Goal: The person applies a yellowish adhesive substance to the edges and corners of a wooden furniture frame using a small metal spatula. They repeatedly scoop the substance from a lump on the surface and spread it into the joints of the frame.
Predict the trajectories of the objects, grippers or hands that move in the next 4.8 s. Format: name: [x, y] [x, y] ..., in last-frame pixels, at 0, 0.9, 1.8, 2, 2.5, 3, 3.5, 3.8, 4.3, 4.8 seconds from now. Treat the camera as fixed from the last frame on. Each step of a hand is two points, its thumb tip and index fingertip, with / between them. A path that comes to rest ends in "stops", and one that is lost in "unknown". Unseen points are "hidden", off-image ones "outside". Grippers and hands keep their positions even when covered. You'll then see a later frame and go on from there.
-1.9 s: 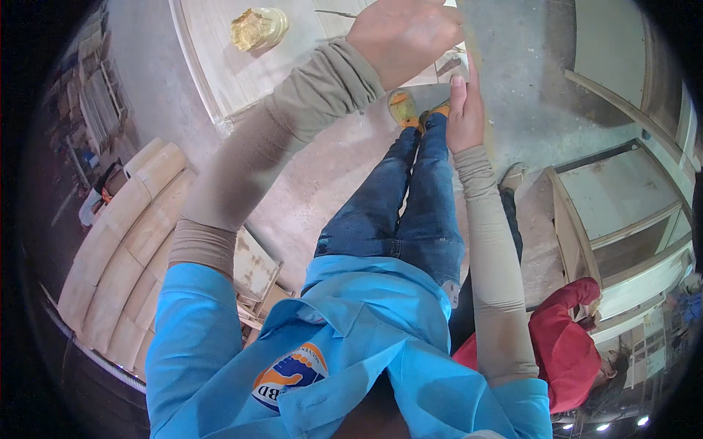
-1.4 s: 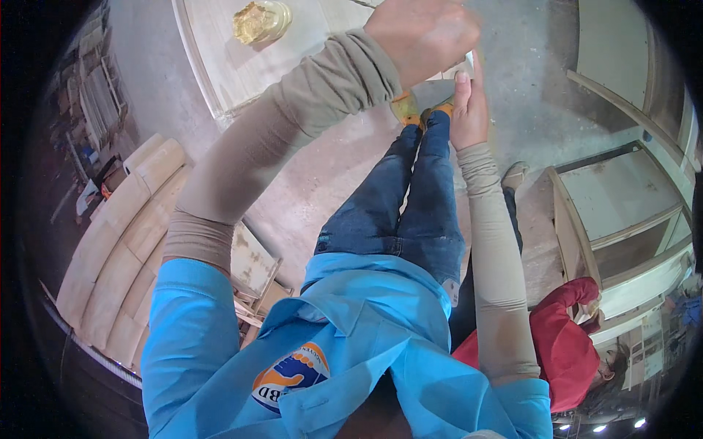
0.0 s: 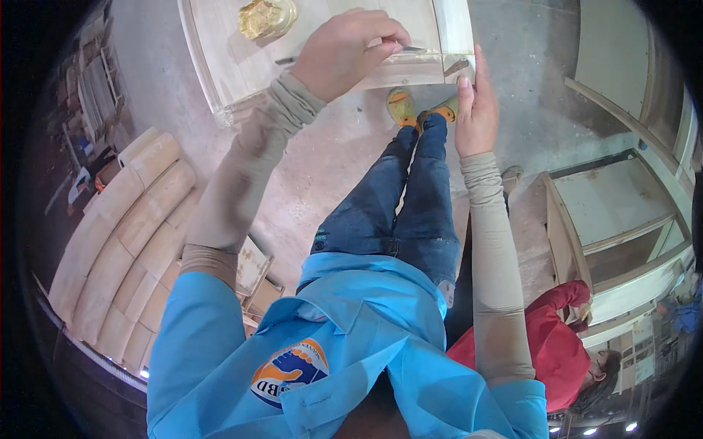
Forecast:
small metal spatula: [354, 53] [368, 109] [428, 113] [433, 120] [433, 118] [432, 127] [432, 133] [439, 124] [430, 124] [430, 129]
left hand: [397, 49]/[399, 43] [401, 94]/[402, 79] [444, 96]/[434, 80] [450, 97]/[442, 80] [449, 95]/[441, 77] [447, 98]/[436, 82] [446, 103]/[436, 85] [452, 96]/[444, 77] [446, 96]/[439, 80] [445, 104]/[439, 89]
right hand: [463, 77]/[476, 47] [488, 2]/outside outside outside outside stops

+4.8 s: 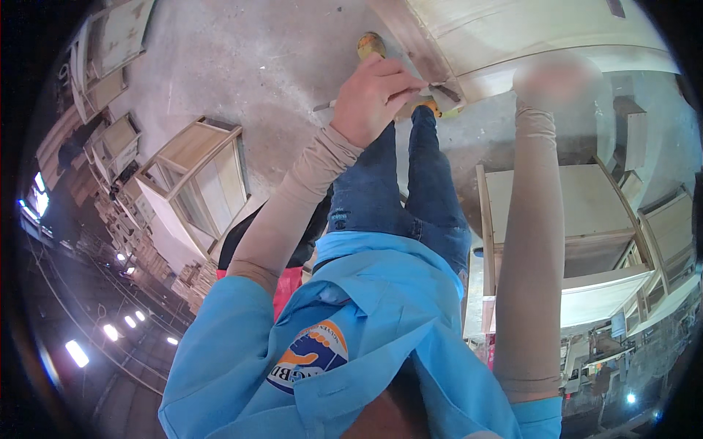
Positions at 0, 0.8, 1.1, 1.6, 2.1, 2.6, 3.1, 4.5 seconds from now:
small metal spatula: [380, 94] [382, 98] [382, 94] [379, 96] [376, 101] [366, 106] [379, 102] outside
left hand: [411, 95]/[422, 86] [415, 97]/[427, 86] [415, 97]/[426, 84] [410, 99]/[419, 89] [410, 99]/[420, 88] [395, 104]/[407, 92] [411, 101]/[419, 92] outside

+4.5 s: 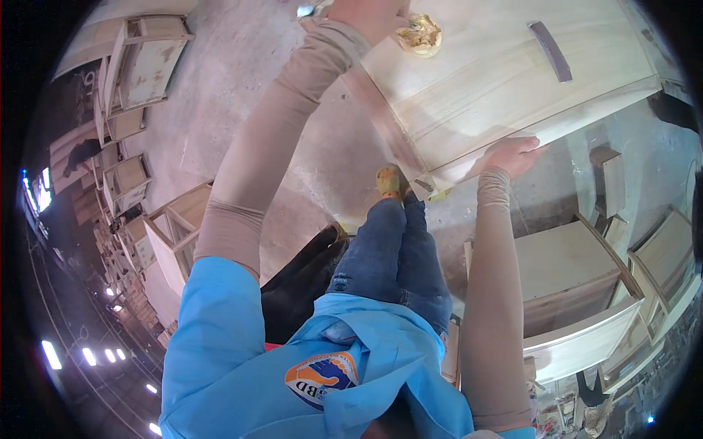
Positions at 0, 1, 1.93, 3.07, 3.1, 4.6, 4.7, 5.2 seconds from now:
small metal spatula: [357, 13] hidden [370, 190] [367, 191] [367, 192] [367, 189] [363, 185] [369, 187]
left hand: [404, 22]/[396, 18] [397, 18]/[390, 20] [393, 190]/[396, 183] [388, 190]/[394, 182] [390, 191]/[396, 182] [394, 191]/[399, 184] [391, 187]/[395, 182] [397, 189]/[403, 182]
right hand: [538, 139]/[548, 145] [541, 137]/[548, 141] [542, 136]/[533, 139] [543, 136]/[533, 139] [544, 136]/[533, 138] [544, 136]/[537, 136] stops

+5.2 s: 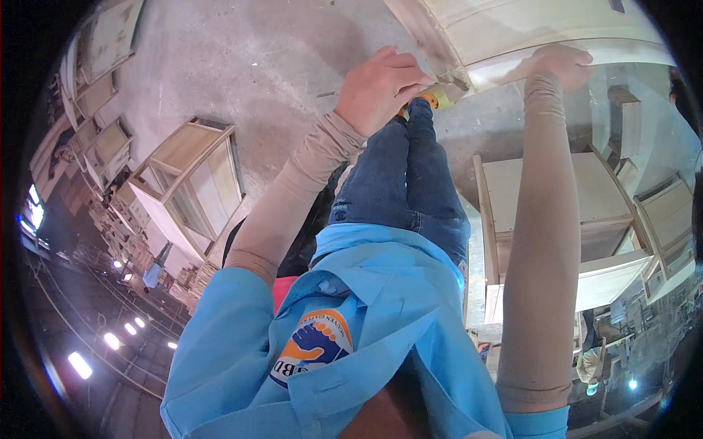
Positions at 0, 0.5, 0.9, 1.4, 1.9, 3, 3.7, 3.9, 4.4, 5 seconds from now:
small metal spatula: [382, 85] [378, 78] [380, 84] [382, 68] [384, 79] [389, 75] [390, 83] [388, 74] [390, 74] [391, 70]
left hand: [420, 87]/[427, 79] [418, 81]/[422, 72] [416, 84]/[422, 76] [418, 72]/[422, 64] [420, 76]/[419, 70] [422, 74]/[421, 66] [421, 83]/[422, 75] [420, 73]/[419, 65] [434, 76]/[443, 65] [435, 76]/[443, 68]

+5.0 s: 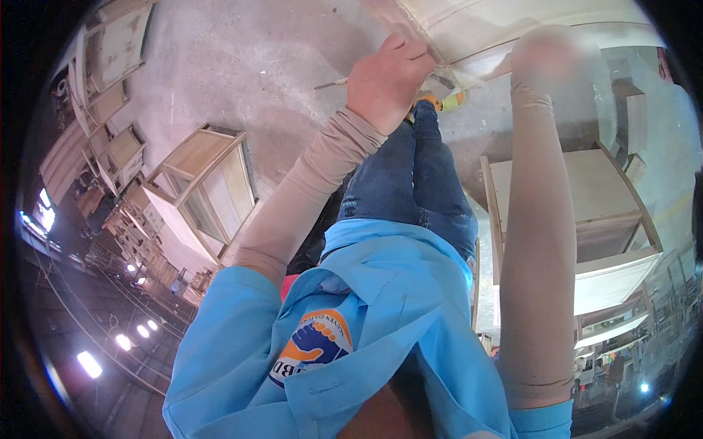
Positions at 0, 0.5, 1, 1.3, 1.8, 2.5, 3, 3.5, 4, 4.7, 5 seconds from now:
small metal spatula: [380, 74] [374, 71] [366, 74] [358, 83] [378, 66] [418, 21] [484, 9] [421, 62] [438, 131] [445, 90] [459, 72]
left hand: [422, 77]/[430, 69] [413, 79]/[428, 70] [402, 82]/[415, 75] [388, 86]/[398, 80] [408, 63]/[414, 56] [450, 28]/[460, 18] [516, 22]/[525, 14] [450, 57]/[451, 48] [468, 124]/[472, 112] [470, 90]/[471, 74] [481, 74]/[485, 56]
right hand: [574, 44]/[573, 49] [574, 45]/[561, 47] [574, 45]/[568, 47] [573, 44]/[561, 45] [572, 45]/[575, 51] [611, 79]/[607, 79] [636, 58]/[621, 54] [625, 35]/[614, 31] [631, 37]/[617, 29] [631, 39]/[616, 35] [633, 42]/[616, 34]

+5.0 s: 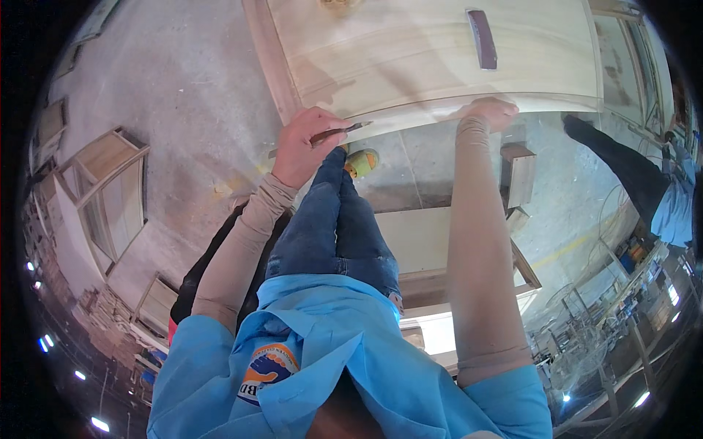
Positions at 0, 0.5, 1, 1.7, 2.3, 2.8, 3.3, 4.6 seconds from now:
small metal spatula: [320, 136] [315, 123] [322, 119] [340, 116] [339, 114] [342, 117] [347, 112] [340, 108]
left hand: [339, 139]/[346, 124] [337, 123]/[344, 108] [348, 121]/[355, 109] [369, 118]/[378, 107] [370, 116]/[379, 108] [372, 117]/[381, 108] [376, 115]/[385, 106] [372, 110]/[378, 102]
right hand: [517, 110]/[503, 103] [517, 109]/[503, 102] [518, 108]/[498, 99] [517, 106]/[498, 101] [517, 106]/[500, 100] [516, 104]/[502, 95] [514, 111]/[504, 101] [453, 124]/[452, 113]

